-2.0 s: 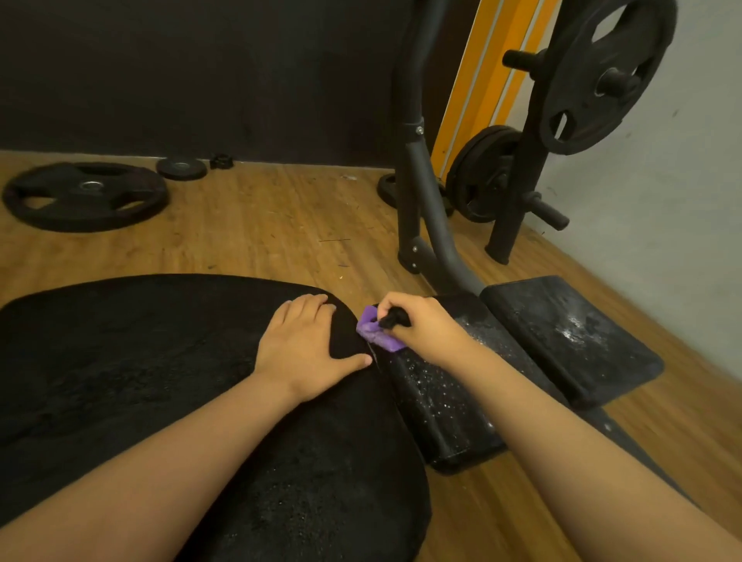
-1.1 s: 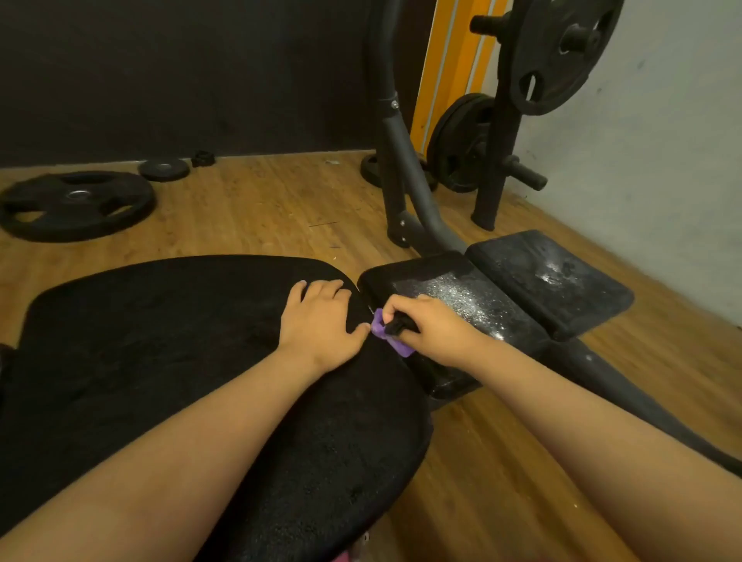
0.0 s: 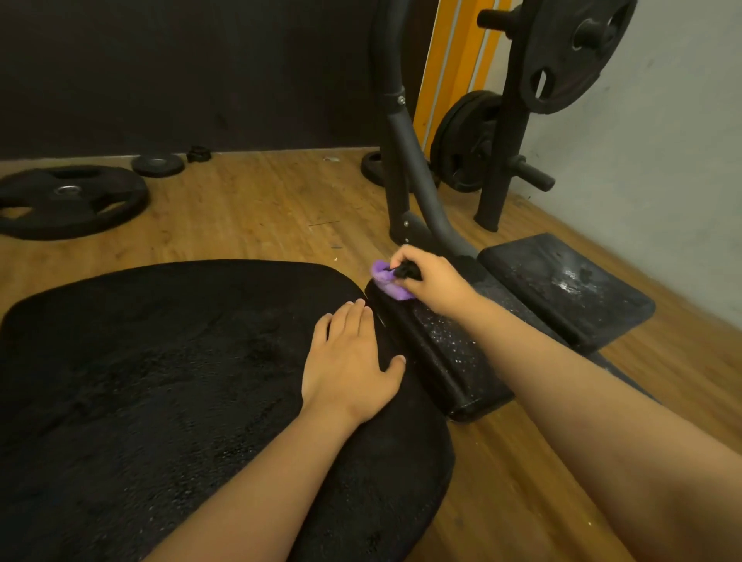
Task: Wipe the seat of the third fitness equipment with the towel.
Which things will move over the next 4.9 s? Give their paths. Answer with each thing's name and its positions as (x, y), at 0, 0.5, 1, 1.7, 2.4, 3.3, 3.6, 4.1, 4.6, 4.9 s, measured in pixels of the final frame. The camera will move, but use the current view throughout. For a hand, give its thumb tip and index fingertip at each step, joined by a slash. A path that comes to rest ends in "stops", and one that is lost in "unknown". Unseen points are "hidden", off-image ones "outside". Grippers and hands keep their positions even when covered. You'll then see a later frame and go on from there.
purple and black towel: (393, 279) (500, 289) (407, 305) (482, 309) (496, 327) (451, 359) (519, 349) (518, 352) (454, 382) (546, 396)
left hand: (403, 344)/(368, 290) (407, 345)/(372, 293) (409, 344)/(377, 292) (410, 343)/(375, 293) (410, 344)/(374, 292) (412, 344)/(377, 293) (410, 343)/(377, 293) (410, 343)/(377, 294) (390, 336)/(377, 297) (399, 339)/(377, 300)
right hand: (396, 282)/(394, 274) (509, 288)/(504, 284) (415, 311)/(410, 302) (496, 312)/(487, 307) (502, 329)/(498, 321) (455, 360)/(449, 357) (535, 363)/(524, 350) (535, 366)/(522, 352) (461, 383)/(449, 376) (539, 385)/(536, 387)

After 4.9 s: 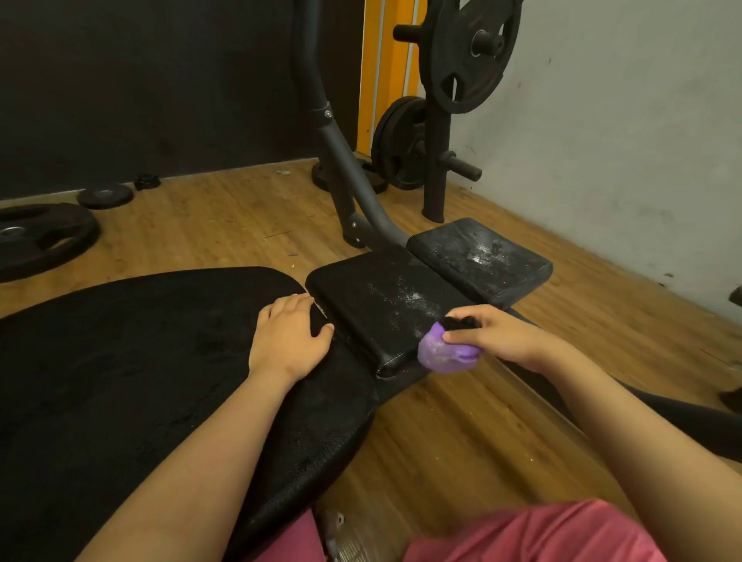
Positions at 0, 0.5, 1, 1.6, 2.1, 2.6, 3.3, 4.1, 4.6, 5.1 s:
purple and black towel: (449, 345) (423, 343) (424, 344) (404, 314) (403, 308) (440, 305) (409, 324) (432, 296) (416, 296) (405, 291)
right hand: (441, 336)/(443, 340) (416, 332)/(417, 329) (413, 329)/(419, 326) (396, 299)/(401, 301) (392, 297)/(401, 296) (431, 293)/(441, 294) (398, 308)/(404, 308) (422, 285)/(427, 284) (407, 285)/(414, 285) (397, 279)/(404, 278)

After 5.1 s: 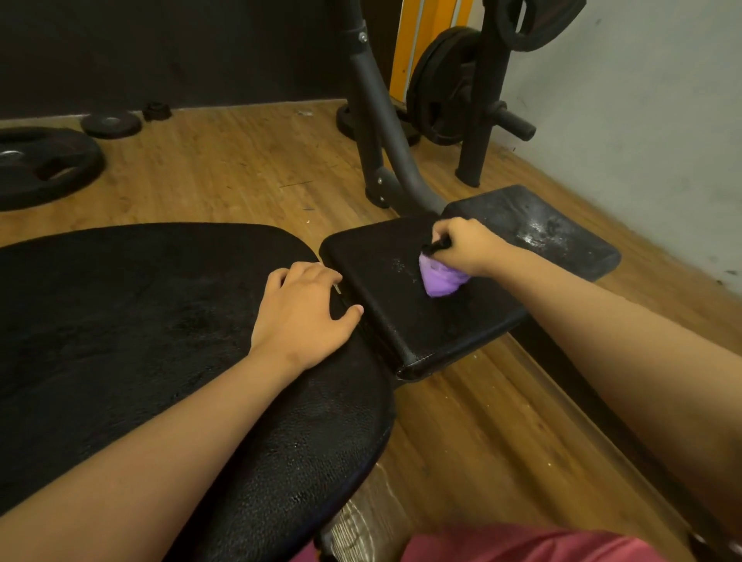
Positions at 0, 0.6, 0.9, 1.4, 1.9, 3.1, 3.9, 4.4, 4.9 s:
purple and black towel: (439, 271) (446, 292) (449, 266) (480, 308) (470, 255) (494, 304) (437, 236) (404, 257) (410, 288)
left hand: (363, 299)/(342, 265) (387, 310)/(342, 246) (390, 313)/(345, 247) (388, 314)/(344, 249) (392, 313)/(344, 245) (393, 311)/(344, 245) (392, 307)/(343, 238) stops
right hand: (430, 256)/(439, 256) (431, 275)/(442, 273) (437, 253)/(442, 251) (465, 291)/(475, 290) (461, 240)/(462, 239) (479, 288)/(485, 286) (428, 222)/(429, 221) (392, 240)/(393, 240) (396, 273)/(399, 271)

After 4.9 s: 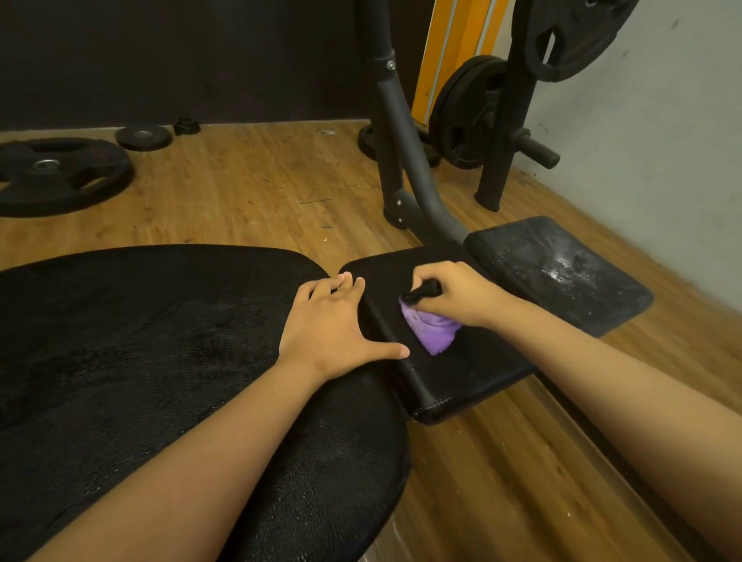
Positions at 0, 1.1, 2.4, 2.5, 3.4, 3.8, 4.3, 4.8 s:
purple and black towel: (429, 322) (509, 301) (486, 400) (526, 408) (600, 332) (622, 337) (608, 313) (594, 319)
left hand: (409, 347)/(364, 268) (406, 336)/(364, 268) (439, 388)/(430, 338) (463, 395)/(455, 350) (545, 370)/(526, 300) (550, 365)/(526, 292) (551, 368)/(525, 297) (547, 368)/(523, 298)
right hand: (415, 305)/(419, 304) (507, 283)/(514, 291) (485, 365)/(491, 370) (531, 373)/(536, 381) (597, 340)/(612, 344) (617, 346)/(623, 333) (618, 325)/(613, 302) (606, 333)/(597, 309)

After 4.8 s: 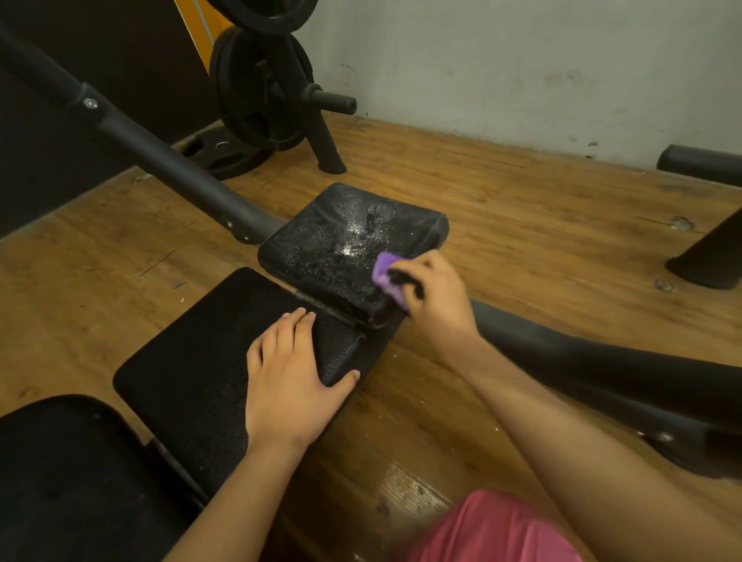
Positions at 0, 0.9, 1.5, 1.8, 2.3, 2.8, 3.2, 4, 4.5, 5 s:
purple and black towel: (393, 279) (448, 243) (421, 198) (394, 191) (420, 199) (351, 178) (331, 180) (282, 217) (250, 248) (258, 248)
left hand: (358, 362)/(309, 304) (336, 299)/(297, 281) (349, 292)/(292, 270) (350, 292)/(291, 268) (351, 292)/(292, 272) (349, 290)/(291, 268) (350, 290)/(290, 265) (352, 289)/(290, 263) (352, 290)/(292, 266) (351, 292)/(293, 273)
right hand: (409, 286)/(391, 268) (452, 243)/(445, 238) (410, 198)/(412, 207) (392, 191)/(392, 199) (411, 199)/(417, 209) (341, 177)/(352, 184) (321, 183)/(318, 186) (279, 223)/(281, 230) (247, 250)/(246, 257) (263, 251)/(249, 253)

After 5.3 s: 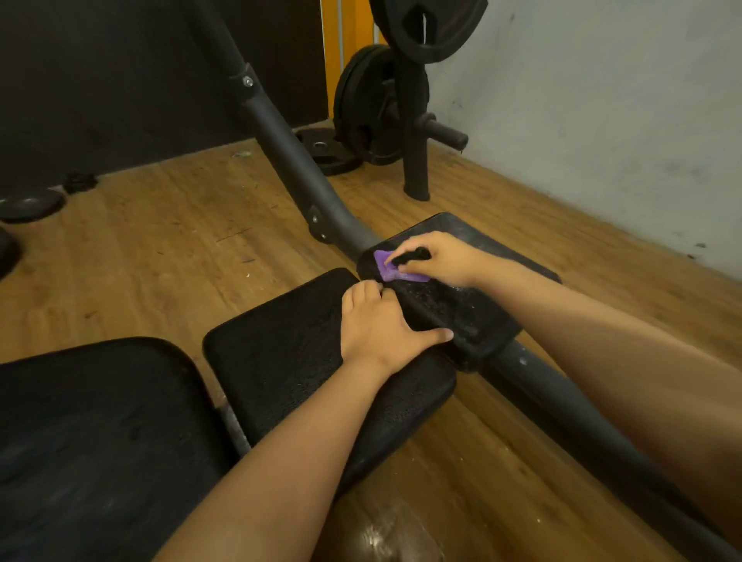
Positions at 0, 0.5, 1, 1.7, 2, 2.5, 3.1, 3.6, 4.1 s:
purple and black towel: (400, 264) (399, 274) (376, 259) (384, 289) (374, 277) (452, 331) (479, 305) (528, 269) (497, 274)
left hand: (457, 325)/(397, 301) (400, 301)/(374, 266) (379, 280)/(357, 257) (351, 276)/(345, 263) (354, 267)/(350, 264) (406, 293)/(377, 262) (416, 302)/(382, 257) stops
right hand: (400, 267)/(386, 261) (410, 278)/(388, 267) (391, 263)/(368, 256) (393, 298)/(376, 284) (382, 281)/(363, 271) (469, 339)/(446, 322) (489, 319)/(479, 302) (531, 274)/(529, 266) (508, 285)/(499, 270)

